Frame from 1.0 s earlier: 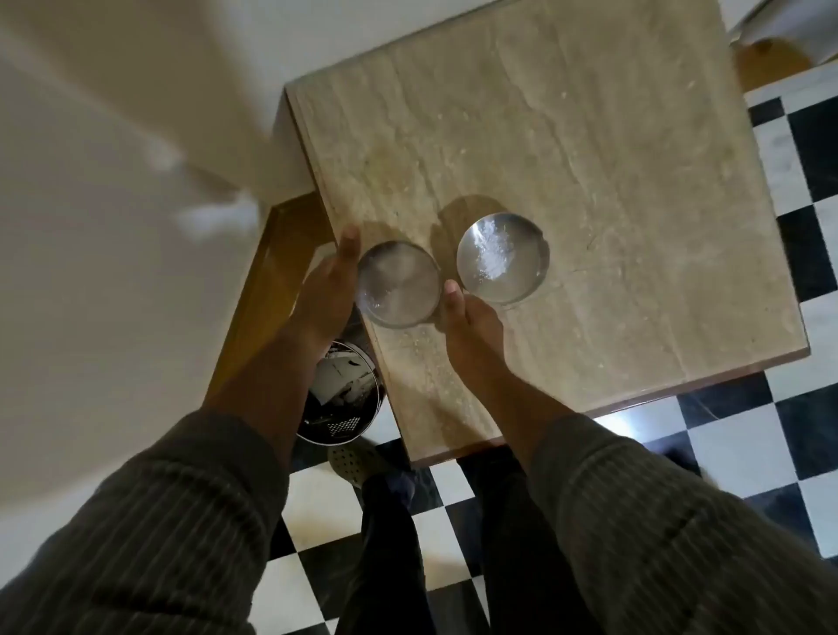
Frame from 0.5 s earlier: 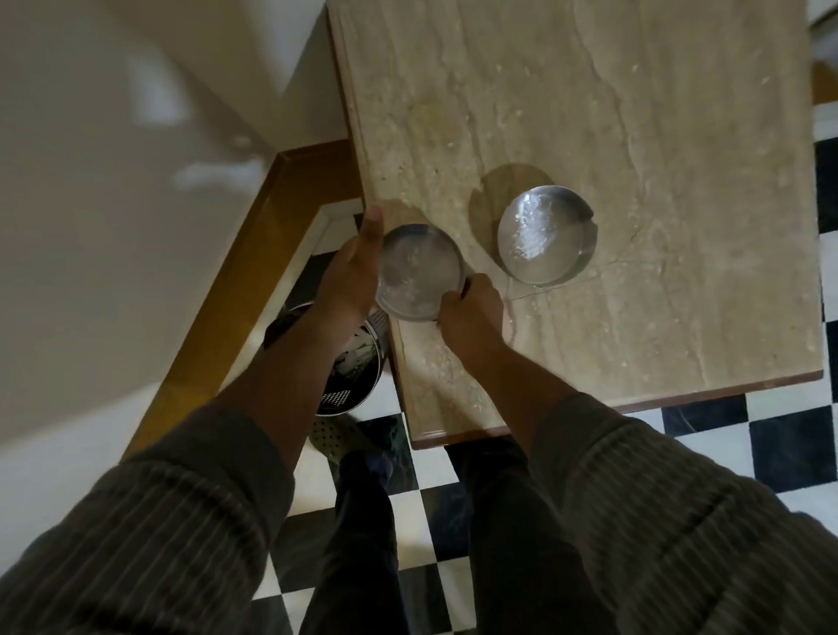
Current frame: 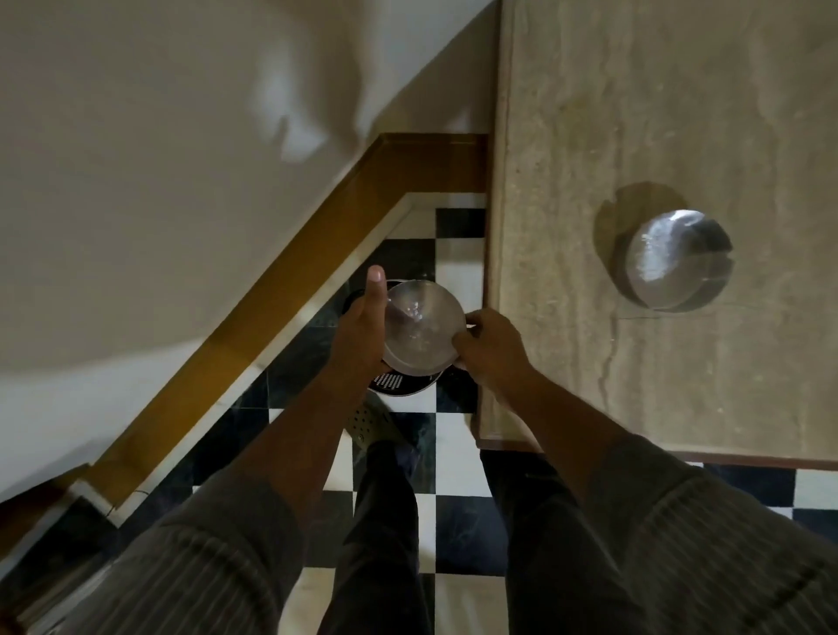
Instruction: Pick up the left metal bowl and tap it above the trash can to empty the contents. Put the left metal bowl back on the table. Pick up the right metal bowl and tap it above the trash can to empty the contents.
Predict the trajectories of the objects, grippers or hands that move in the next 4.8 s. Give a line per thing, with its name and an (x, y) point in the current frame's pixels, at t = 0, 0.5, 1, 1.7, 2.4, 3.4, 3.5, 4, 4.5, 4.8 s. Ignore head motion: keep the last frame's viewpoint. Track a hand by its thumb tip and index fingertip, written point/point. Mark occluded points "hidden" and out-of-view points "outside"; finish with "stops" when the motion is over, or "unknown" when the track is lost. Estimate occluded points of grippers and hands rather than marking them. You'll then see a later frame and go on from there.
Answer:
round metal bowl: (422, 327) (368, 344) (381, 332) (391, 339) (389, 335) (483, 265) (508, 260) (552, 258) stops
left hand: (378, 259)/(395, 288) (371, 320)/(371, 327) (391, 375)/(380, 297) (403, 383)/(372, 293) (366, 312)/(364, 310) (439, 230)/(447, 240) (475, 219)/(478, 232) (538, 214)/(521, 228) (557, 189)/(564, 217) (688, 161)/(654, 214)
right hand: (457, 338)/(457, 326) (402, 358)/(394, 332) (396, 376)/(398, 303) (379, 387)/(401, 281) (411, 341)/(409, 325) (527, 272)/(514, 282) (554, 270)/(539, 283) (582, 272)/(568, 275) (600, 292)/(590, 307) (675, 299)/(643, 323)

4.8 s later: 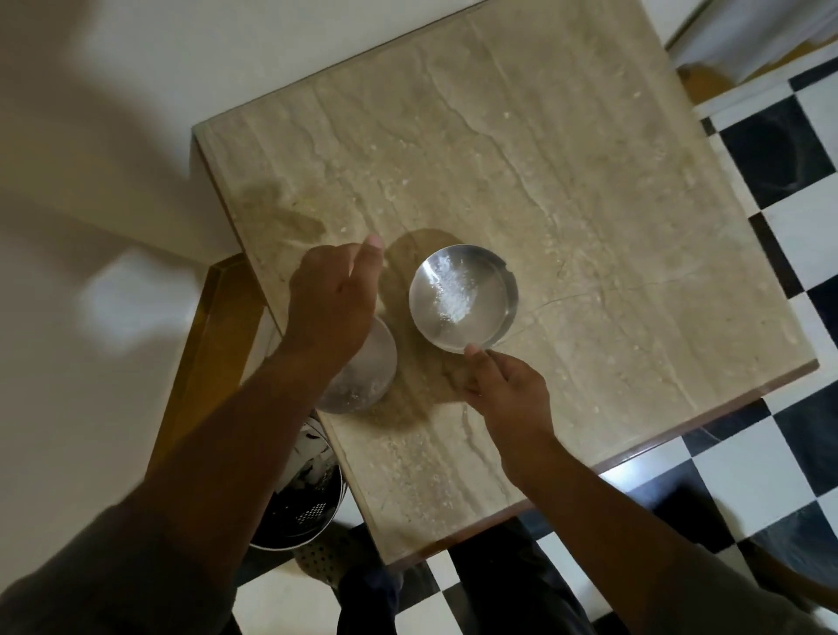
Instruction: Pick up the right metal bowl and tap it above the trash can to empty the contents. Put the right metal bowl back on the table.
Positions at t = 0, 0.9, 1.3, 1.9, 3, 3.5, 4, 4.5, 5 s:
round metal bowl: (463, 299) (424, 311) (265, 409) (227, 506) (276, 471) (272, 478) (267, 480) (260, 485) (242, 447)
left hand: (371, 230)/(368, 293) (355, 243)/(390, 264) (137, 391)/(187, 389) (142, 486)/(176, 499) (279, 535)/(233, 446) (278, 545)/(229, 454) (271, 542)/(226, 452) (158, 502)/(204, 497) (97, 490)/(170, 459)
right hand: (467, 342)/(459, 375) (474, 330)/(469, 312) (298, 429)/(291, 411) (235, 523)/(224, 505) (194, 634)/(131, 512) (203, 600)/(177, 469) (289, 506)/(253, 490) (281, 491)/(274, 468) (267, 449)/(263, 449)

